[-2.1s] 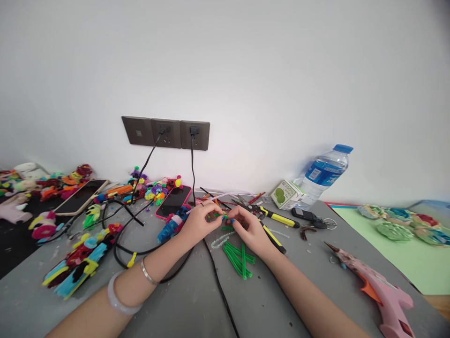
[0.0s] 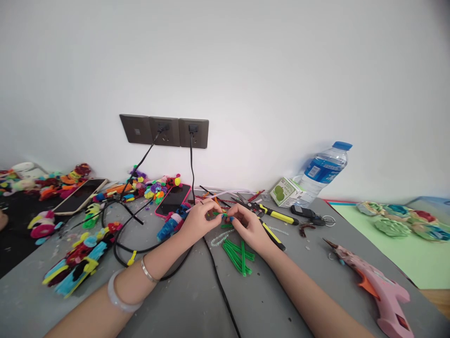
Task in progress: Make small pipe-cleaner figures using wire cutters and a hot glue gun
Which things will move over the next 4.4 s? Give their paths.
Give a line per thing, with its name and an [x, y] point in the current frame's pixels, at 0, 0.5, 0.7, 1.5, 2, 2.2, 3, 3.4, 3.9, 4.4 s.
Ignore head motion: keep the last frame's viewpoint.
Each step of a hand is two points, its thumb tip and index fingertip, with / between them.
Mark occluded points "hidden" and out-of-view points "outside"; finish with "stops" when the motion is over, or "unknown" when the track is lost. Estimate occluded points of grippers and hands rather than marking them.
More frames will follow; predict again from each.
right hand: [230, 219]/[229, 219] [230, 219]/[229, 219] [230, 219]/[229, 219] [228, 219]/[230, 218] [229, 215]/[230, 217] [229, 215]/[230, 217] [229, 217]/[228, 219] [230, 215]/[230, 217] [233, 210]/[231, 214] [229, 215]/[229, 218]

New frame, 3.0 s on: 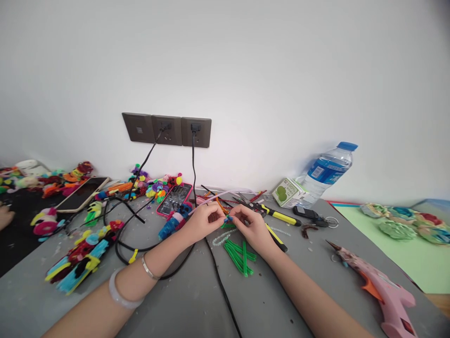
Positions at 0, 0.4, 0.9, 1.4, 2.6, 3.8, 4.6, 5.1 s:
left hand: [224, 219]/[222, 222] [225, 217]/[225, 219] [223, 218]/[224, 219] [223, 218]/[224, 220] [223, 214]/[224, 218] [220, 211]/[223, 210] [224, 223]/[225, 224] [223, 220]/[225, 218]
right hand: [231, 217]/[230, 219] [232, 215]/[232, 217] [235, 210]/[233, 214] [230, 215]/[231, 218] [249, 203]/[244, 204] [233, 212]/[232, 210] [238, 207]/[243, 212] [238, 207]/[234, 207]

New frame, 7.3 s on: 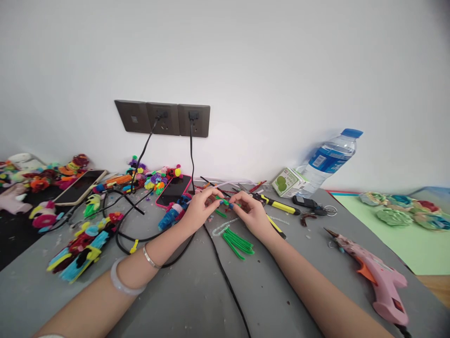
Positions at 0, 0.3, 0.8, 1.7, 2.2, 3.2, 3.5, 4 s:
left hand: [220, 201]/[223, 199] [219, 201]/[224, 199] [219, 201]/[225, 198] [224, 204]/[224, 207] [223, 207]/[222, 208] [223, 205]/[220, 209] [224, 212]/[223, 216] [223, 206]/[223, 202]

